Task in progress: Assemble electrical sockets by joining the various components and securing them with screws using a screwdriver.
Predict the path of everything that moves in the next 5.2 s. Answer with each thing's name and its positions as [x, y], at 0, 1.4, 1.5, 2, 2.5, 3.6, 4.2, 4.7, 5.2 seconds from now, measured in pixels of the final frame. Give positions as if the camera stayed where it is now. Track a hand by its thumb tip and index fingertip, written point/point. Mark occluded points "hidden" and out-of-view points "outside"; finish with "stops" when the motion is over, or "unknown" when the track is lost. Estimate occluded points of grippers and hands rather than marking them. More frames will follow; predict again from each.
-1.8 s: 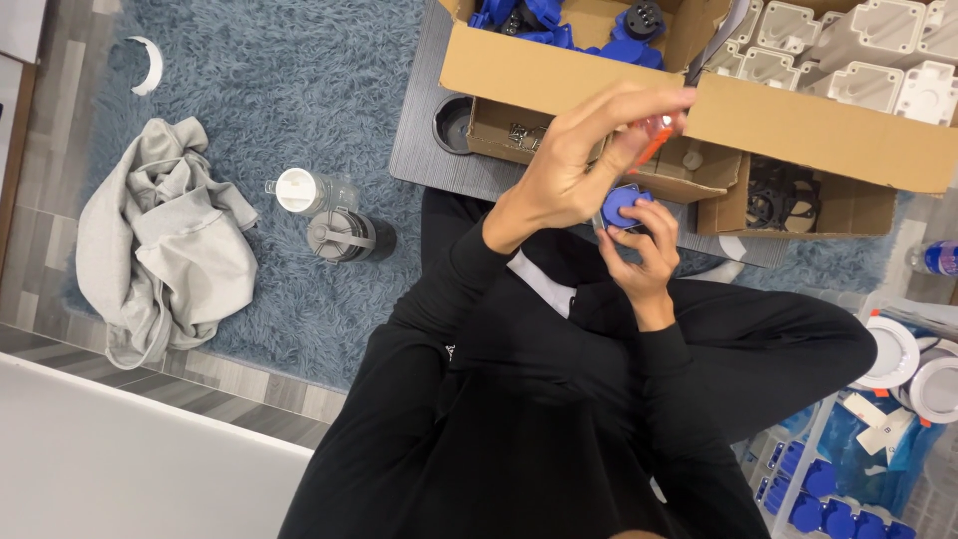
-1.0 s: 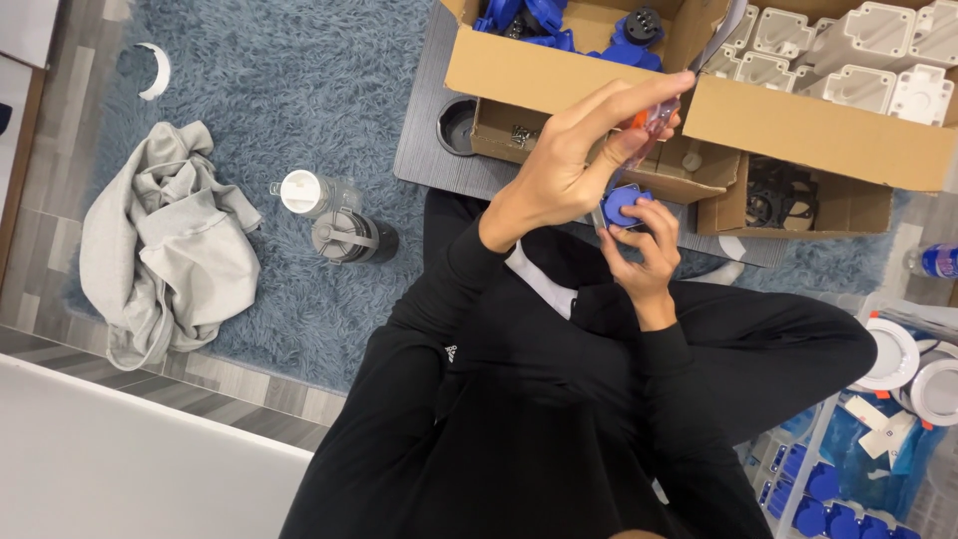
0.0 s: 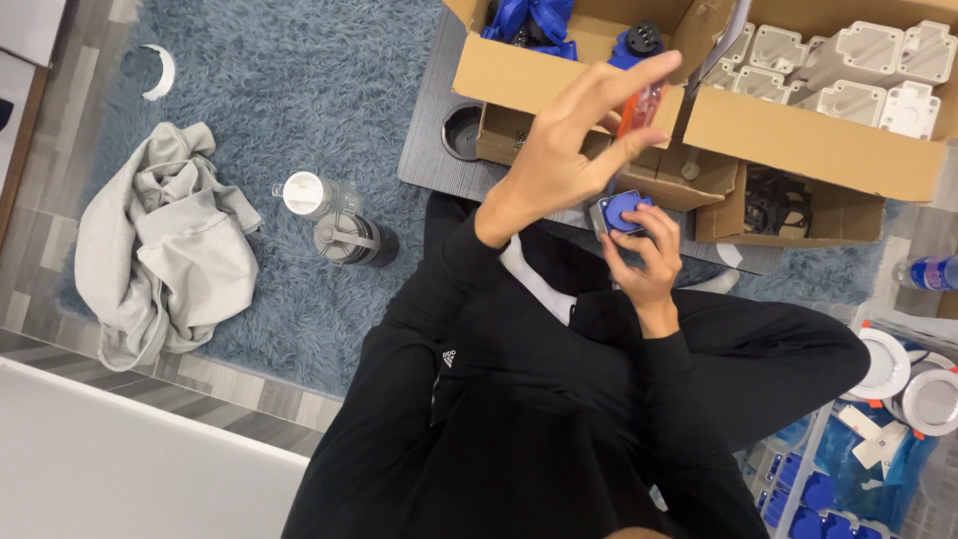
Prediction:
red-handled screwdriver: [635, 120] [590, 242] [587, 246] [579, 239] stops
assembled blue and white socket: [623, 214] [626, 272] [626, 275] [597, 294] stops
left hand: [664, 137]/[670, 66] [584, 241]/[595, 240] [591, 246]/[592, 245] [590, 279]/[605, 259] [598, 313]/[609, 259] [583, 287]/[599, 258] [594, 326]/[608, 259] [592, 310]/[603, 266] [591, 328]/[605, 252]
right hand: [605, 230]/[617, 240] [624, 282]/[652, 243] [624, 289]/[649, 253] [591, 318]/[613, 284] [623, 295]/[625, 266] [596, 318]/[609, 285] [607, 308]/[624, 268] [592, 323]/[617, 272] [608, 302]/[619, 266]

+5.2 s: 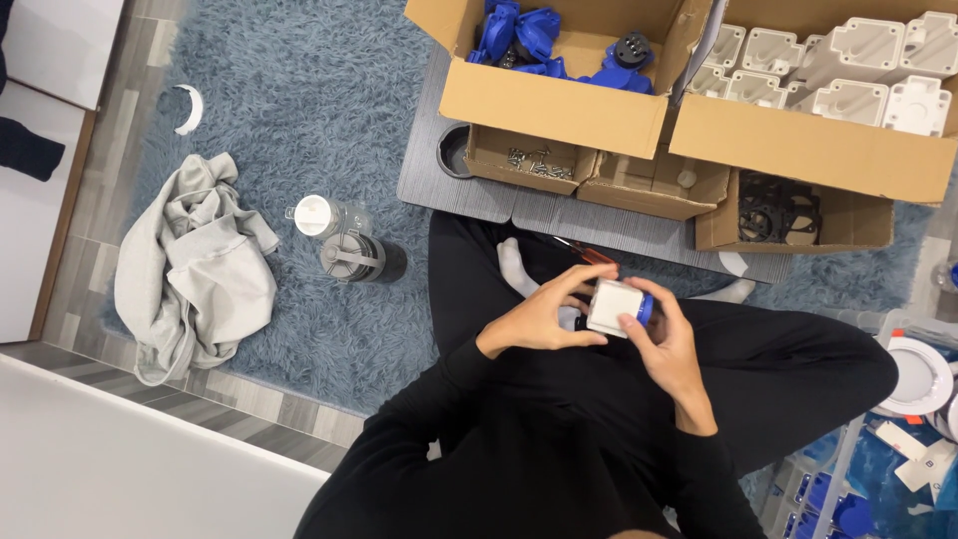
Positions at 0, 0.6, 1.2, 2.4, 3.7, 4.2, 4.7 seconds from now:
assembled blue and white socket: [618, 308] [615, 311] [607, 305] [609, 314] [852, 354] [882, 436] [903, 492]
left hand: [604, 345]/[616, 267] [604, 328]/[614, 281] [599, 329]/[605, 266] [599, 328]/[607, 281] [587, 300]/[588, 276] [617, 306]/[616, 286] [609, 292]/[611, 280]
right hand: [623, 317]/[634, 280] [610, 338]/[634, 283] [609, 326]/[621, 287] [603, 342]/[621, 287] [833, 374]/[903, 351] unknown

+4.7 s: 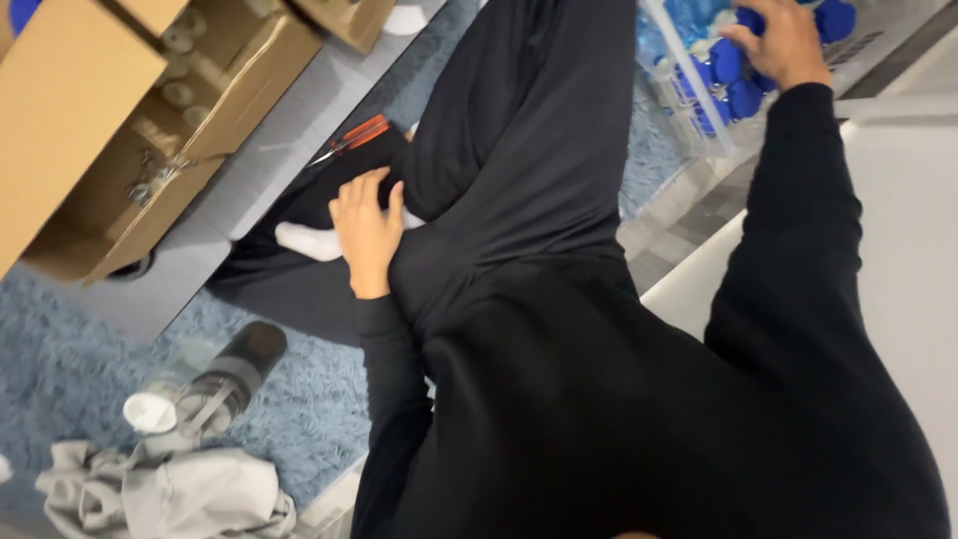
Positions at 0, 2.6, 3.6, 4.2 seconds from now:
assembled blue and white socket: [751, 21] hidden [749, 86] [749, 86]
blue socket insert with lid: hidden hidden [290, 185] [301, 162]
black rubber gasket: hidden hidden outside [385, 109]
right hand: [722, 28]/[735, 0] outside outside [390, 85]/[378, 69]

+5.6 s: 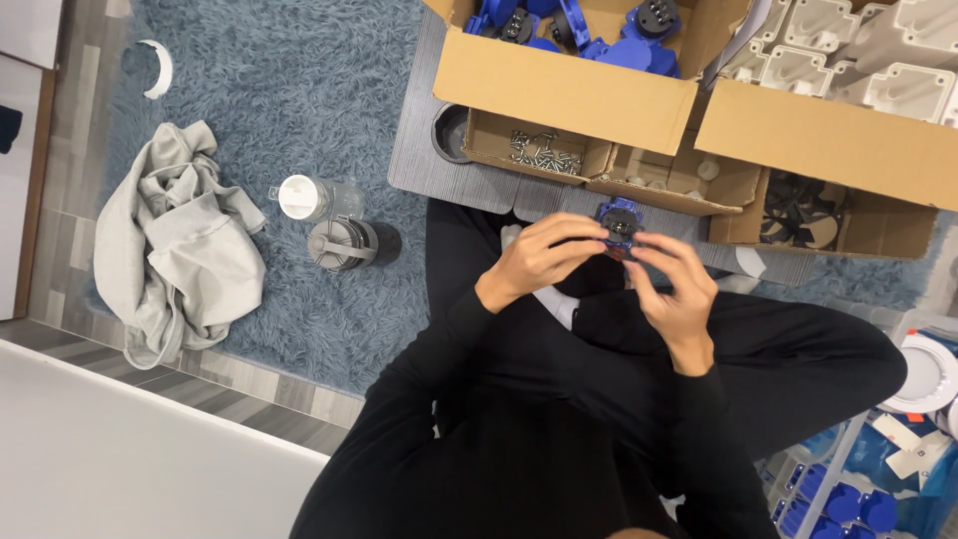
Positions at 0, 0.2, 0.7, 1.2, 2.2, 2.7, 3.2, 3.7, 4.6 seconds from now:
blue socket insert with lid: [620, 225] [618, 226] [627, 233] [627, 233] [628, 236] [627, 230] [627, 227] [624, 241] [621, 254]
black rubber gasket: [620, 226] [618, 227] [627, 236] [627, 233] [628, 236] [627, 232] [627, 228] [624, 246] [621, 258]
left hand: [601, 245]/[609, 246] [600, 240]/[609, 240] [607, 245]/[613, 246] [609, 238]/[617, 236] [610, 247]/[611, 245] [619, 254]/[606, 244] [621, 246]/[611, 228] [616, 256]/[624, 231] [608, 248]/[614, 237]
right hand: [628, 255]/[635, 246] [627, 249]/[631, 240] [633, 253]/[638, 245] [637, 248]/[642, 240] [639, 254]/[637, 249] [640, 255]/[635, 251] [652, 221]/[652, 210] [646, 237]/[644, 230] [641, 248]/[641, 245]

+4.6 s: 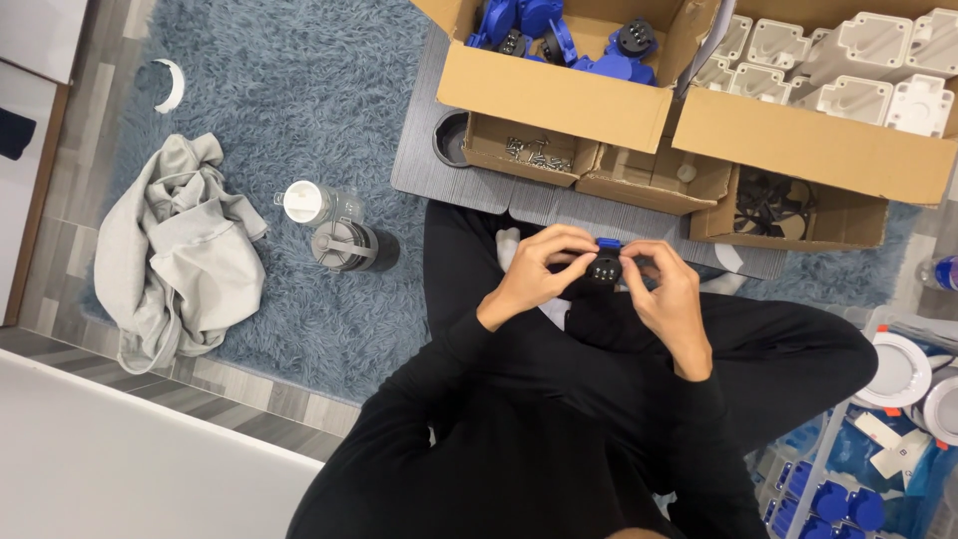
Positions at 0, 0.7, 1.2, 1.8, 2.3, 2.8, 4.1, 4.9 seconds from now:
blue socket insert with lid: [605, 264] [605, 264] [606, 254] [603, 254] [567, 248] [552, 246] [563, 256] [593, 293]
black rubber gasket: [605, 268] [605, 267] [606, 258] [603, 257] [567, 248] [552, 246] hidden hidden
white socket housing: [868, 48] hidden hidden hidden hidden hidden [680, 278] [609, 292]
left hand: [593, 258]/[598, 247] [602, 286]/[601, 239] [604, 282]/[597, 231] [607, 281]/[596, 230] [580, 272]/[561, 218] [560, 265]/[555, 222] [576, 283]/[573, 230] [603, 322]/[606, 265]
right hand: [624, 258]/[624, 255] [628, 251]/[629, 250] [636, 247]/[638, 235] [628, 250]/[627, 239] [734, 172]/[732, 171] [850, 34]/[865, 57] [695, 322]/[695, 261] [585, 322]/[609, 266]

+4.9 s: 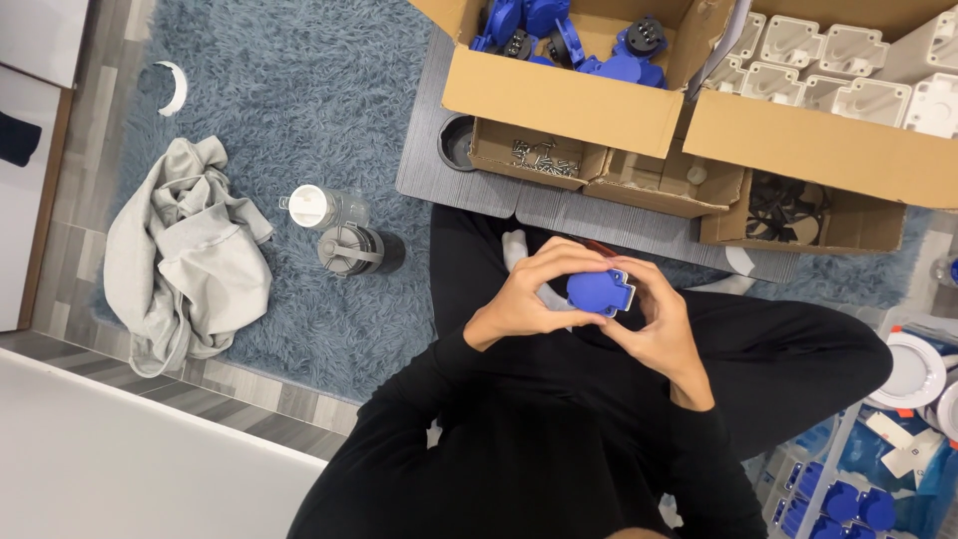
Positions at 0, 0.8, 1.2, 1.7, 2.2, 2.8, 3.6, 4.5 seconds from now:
blue socket insert with lid: [597, 292] [597, 293] [571, 283] [559, 267] [557, 266] [559, 266] [557, 262] [575, 277]
white socket housing: [614, 293] [610, 295] [580, 272] [574, 259] [571, 258] [573, 259] [575, 256] [589, 269]
small white threaded plug: hidden hidden hidden hidden hidden hidden [634, 257] [613, 287]
left hand: [608, 323]/[610, 265] [606, 327]/[614, 272] [596, 304]/[596, 239] [583, 281]/[578, 237] [581, 278]/[577, 239] [582, 277]/[578, 240] [582, 267]/[579, 235] [597, 284]/[598, 250]
right hand: [590, 320]/[614, 264] [590, 316]/[617, 269] [572, 300]/[584, 262] [640, 179]/[658, 166] [641, 154]/[666, 186] [625, 144]/[641, 156] [622, 264]/[634, 246] [607, 295]/[612, 280]

